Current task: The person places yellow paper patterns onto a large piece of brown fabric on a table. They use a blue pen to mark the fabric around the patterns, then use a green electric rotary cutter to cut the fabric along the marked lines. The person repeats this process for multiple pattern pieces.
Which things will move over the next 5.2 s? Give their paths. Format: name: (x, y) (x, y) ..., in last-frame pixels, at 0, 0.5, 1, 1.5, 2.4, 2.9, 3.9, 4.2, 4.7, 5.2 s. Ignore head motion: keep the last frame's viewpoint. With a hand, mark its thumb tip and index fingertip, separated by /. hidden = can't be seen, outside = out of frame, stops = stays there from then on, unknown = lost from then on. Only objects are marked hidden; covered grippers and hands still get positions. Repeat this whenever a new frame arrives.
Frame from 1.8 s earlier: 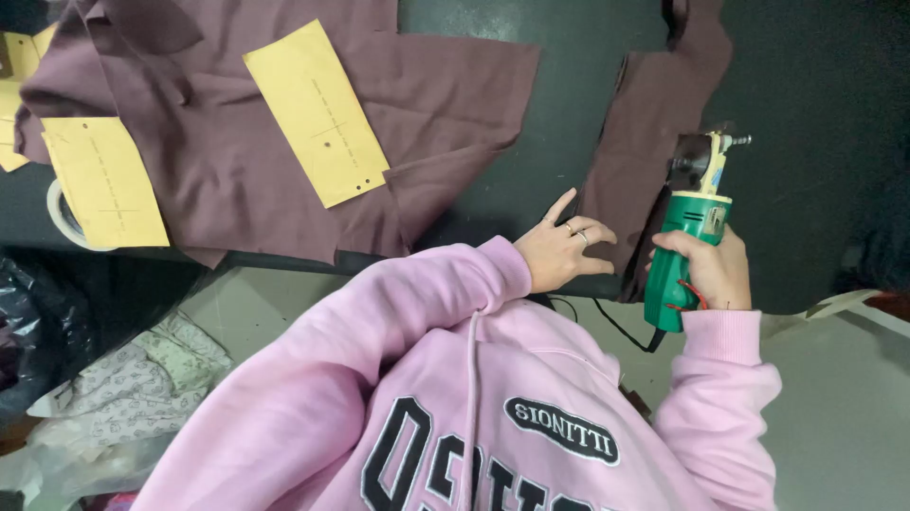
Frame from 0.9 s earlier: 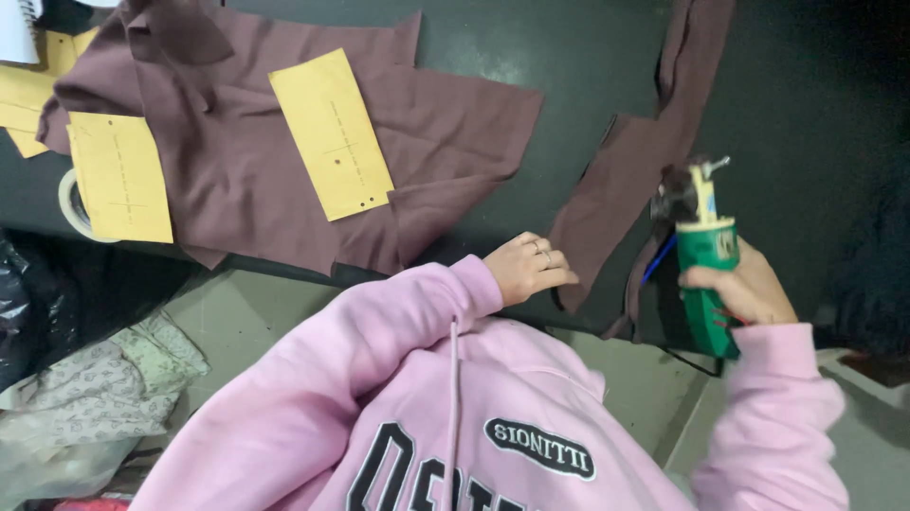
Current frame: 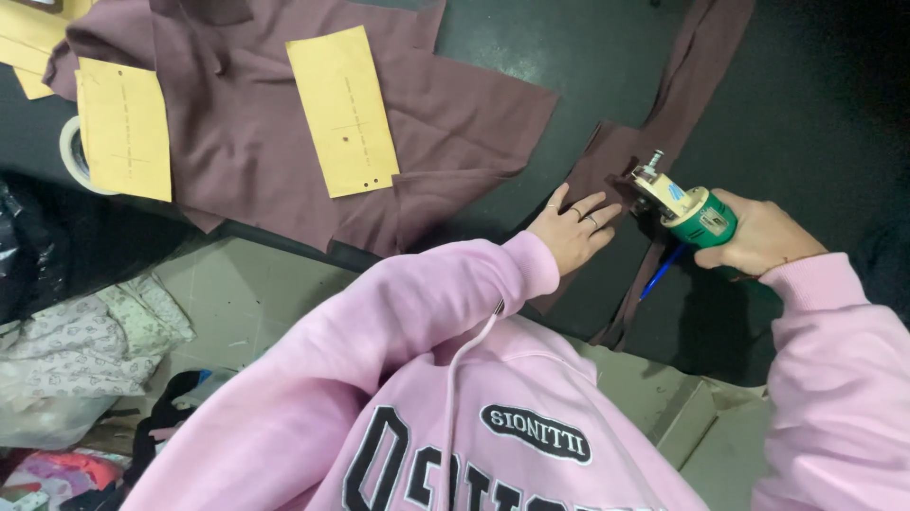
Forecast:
green electric rotary cutter: (697, 216) (674, 192) (656, 176) (671, 206) (822, 367) stops
blue pen with white cap: (661, 271) (661, 271) (661, 271) (661, 271) (661, 271) (785, 309) (770, 266) (815, 486) hidden outside
large brown fabric piece: (291, 135) (291, 135) (291, 135) (291, 135) (291, 135) (291, 135) (380, 157) (390, 203) stops
long brown fabric strip: (680, 99) (680, 99) (680, 99) (680, 99) (680, 99) (680, 99) (750, 140) (737, 236) (671, 430) outside
small rectangular brown fabric piece: (580, 227) (579, 225) (577, 234) (582, 242) (539, 110) outside hidden hidden hidden hidden
left hand: (590, 247)/(608, 232) (595, 246)/(607, 232) (581, 239)/(595, 226) (573, 256)/(600, 216) (542, 105)/(523, 52) outside (564, 263)/(559, 243) (592, 278)/(593, 255) (639, 399)/(679, 353) outside
right hand: (701, 262)/(696, 215) (684, 239)/(680, 191) (667, 224)/(662, 174) (659, 250)/(671, 189) (714, 269)/(763, 280) (722, 287)/(743, 304) (695, 218)/(716, 225) (691, 330)/(702, 325) (728, 389)/(717, 374) unknown

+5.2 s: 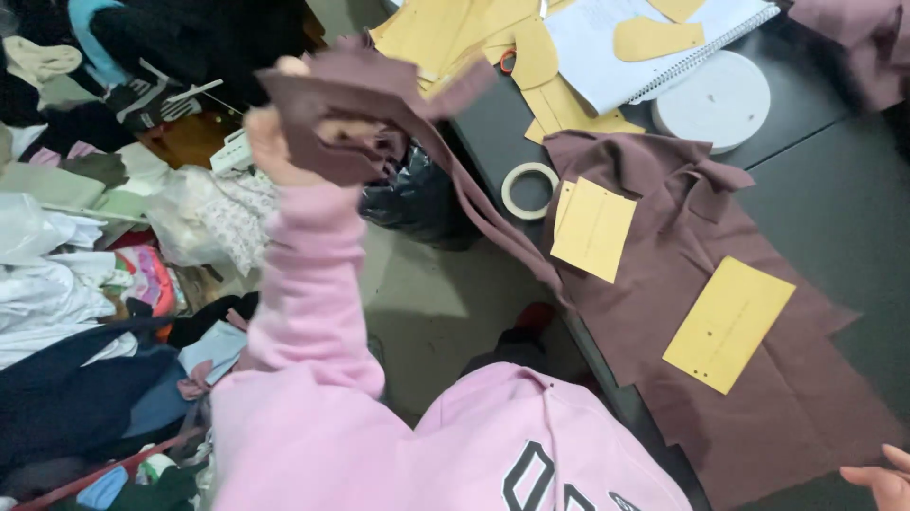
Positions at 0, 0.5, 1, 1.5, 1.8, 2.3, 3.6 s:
blue pen with white cap: outside (830, 400) (831, 387) outside (802, 442) outside outside
large brown fabric piece: (704, 291) (704, 291) (704, 291) (704, 291) (719, 281) (788, 342) (824, 340)
long brown fabric strip: (355, 114) (341, 67) stops
long yellow paper pattern: (728, 324) (728, 324) (804, 345) outside outside stops
small stack of yellow paper patterns: (593, 229) (593, 229) (526, 114) stops
left hand: (274, 120)/(319, 78) (518, 163)/(510, 179) (509, 130)/(501, 109) (547, 195)/(538, 182) (559, 223)/(540, 186) (552, 219)/(536, 196) (590, 239)/(597, 228)

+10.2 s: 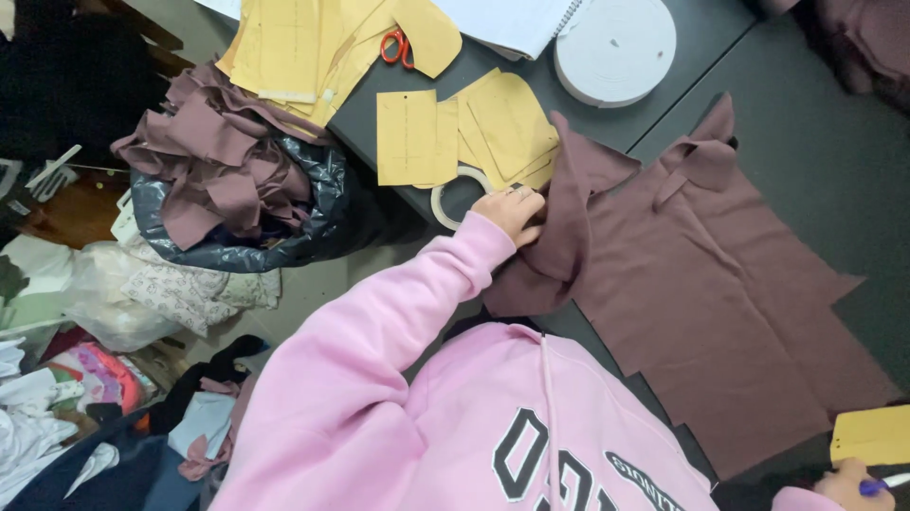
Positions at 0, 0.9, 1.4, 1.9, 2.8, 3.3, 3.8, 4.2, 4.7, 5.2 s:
blue pen with white cap: (879, 487) (853, 477) (839, 472) (781, 474) (681, 451) (685, 456) (688, 455) (686, 452) (687, 449) (776, 452)
rectangular yellow paper pattern: (483, 131) (462, 50) (478, 68) (644, 160) (671, 401) (679, 403) (679, 401) stops
rounded yellow paper pattern: (512, 121) (502, 65) (450, 22) (489, 129) stops
left hand: (534, 218)/(533, 199) (464, 58)/(449, 50) (474, 59)/(467, 52) (621, 180)/(615, 142) (651, 365)/(684, 354) (628, 384)/(652, 381) (630, 398)/(662, 381) (632, 397)/(664, 376) (636, 396)/(668, 376) (638, 421)/(698, 397)

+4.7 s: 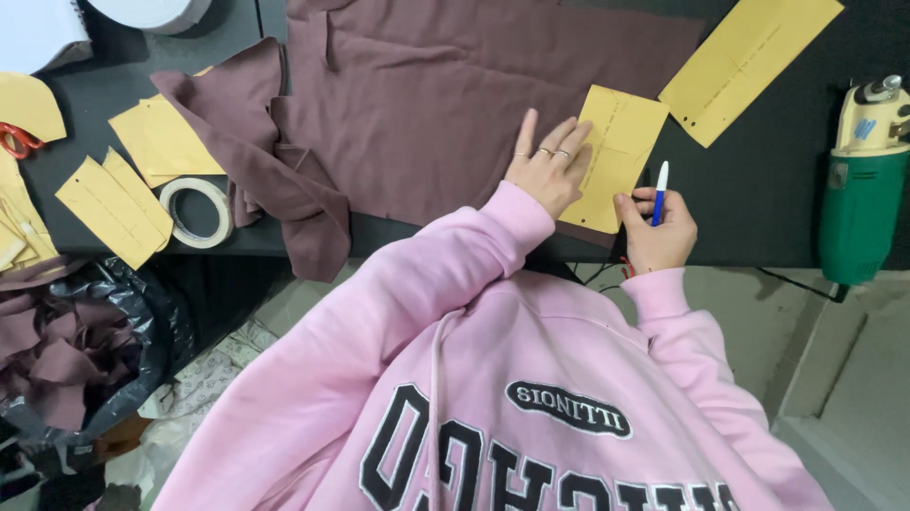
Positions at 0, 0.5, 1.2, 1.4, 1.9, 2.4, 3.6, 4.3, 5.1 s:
blue pen with white cap: (660, 196) (736, 129) (702, 126) (713, 133) (603, 179) (625, 107) (720, 114) (610, 137) (594, 136)
rectangular yellow paper pattern: (614, 156) (613, 154) (610, 156) (609, 157) (623, 152) (603, 164) (512, 136) (531, 158) (531, 160)
left hand: (574, 193)/(585, 147) (596, 211)/(631, 136) (597, 187)/(632, 134) (596, 180)/(630, 135) (620, 237)/(617, 210) (621, 225)/(624, 192) (475, 161)/(467, 144) (491, 182)/(480, 174) (494, 181)/(474, 168)
right hand: (621, 197)/(636, 197) (723, 117)/(709, 122) (679, 116)/(684, 116) (696, 121)/(699, 121) (568, 209)/(566, 198) (583, 152)/(584, 144) (691, 138)/(690, 126) (589, 161)/(593, 138) (570, 163)/(582, 127)

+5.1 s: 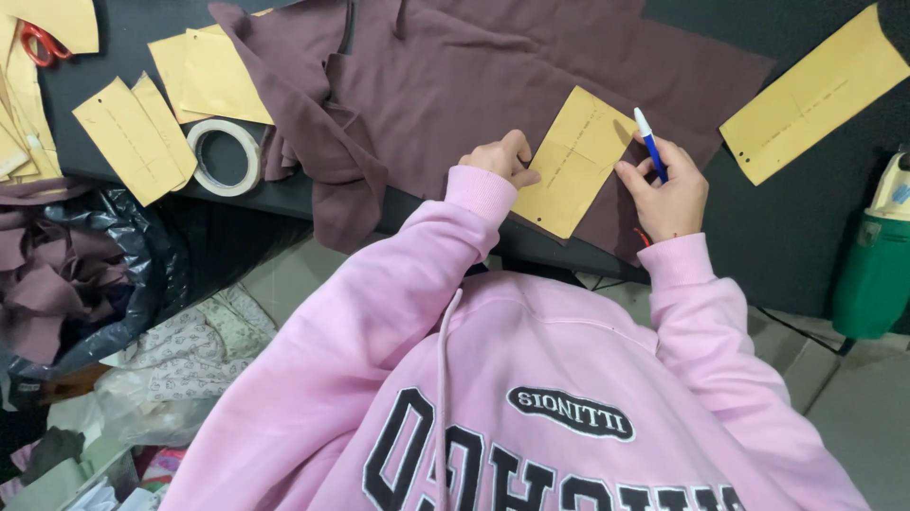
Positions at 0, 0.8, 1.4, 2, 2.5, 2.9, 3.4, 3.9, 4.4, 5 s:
green electric rotary cutter: (879, 248) (879, 248) (879, 248) (879, 248) (879, 248) (879, 248) (876, 238) (671, 356) (541, 335) (540, 313)
blue pen with white cap: (651, 146) (700, 151) (563, 149) (658, 101) (673, 143) (742, 154) (709, 204) stops
rectangular yellow paper pattern: (573, 162) (580, 158) (587, 134) (583, 146) (577, 152) (575, 162) (406, 104) (401, 112) stops
left hand: (536, 175)/(518, 160) (565, 206)/(575, 171) (570, 223)/(579, 192) (576, 178)/(584, 139) (564, 165)/(588, 116) (555, 205)/(571, 120) (402, 120)/(360, 53) (528, 256)/(536, 243) (521, 257)/(534, 247) (517, 257)/(530, 253)
right hand: (619, 170)/(639, 136) (660, 142)/(656, 138) (533, 168)/(532, 158) (613, 94)/(618, 86) (638, 122)/(643, 120) (703, 156)/(704, 171) (831, 256)/(908, 252) (674, 354)/(658, 336) (525, 336)/(546, 331) (531, 307)/(551, 308)

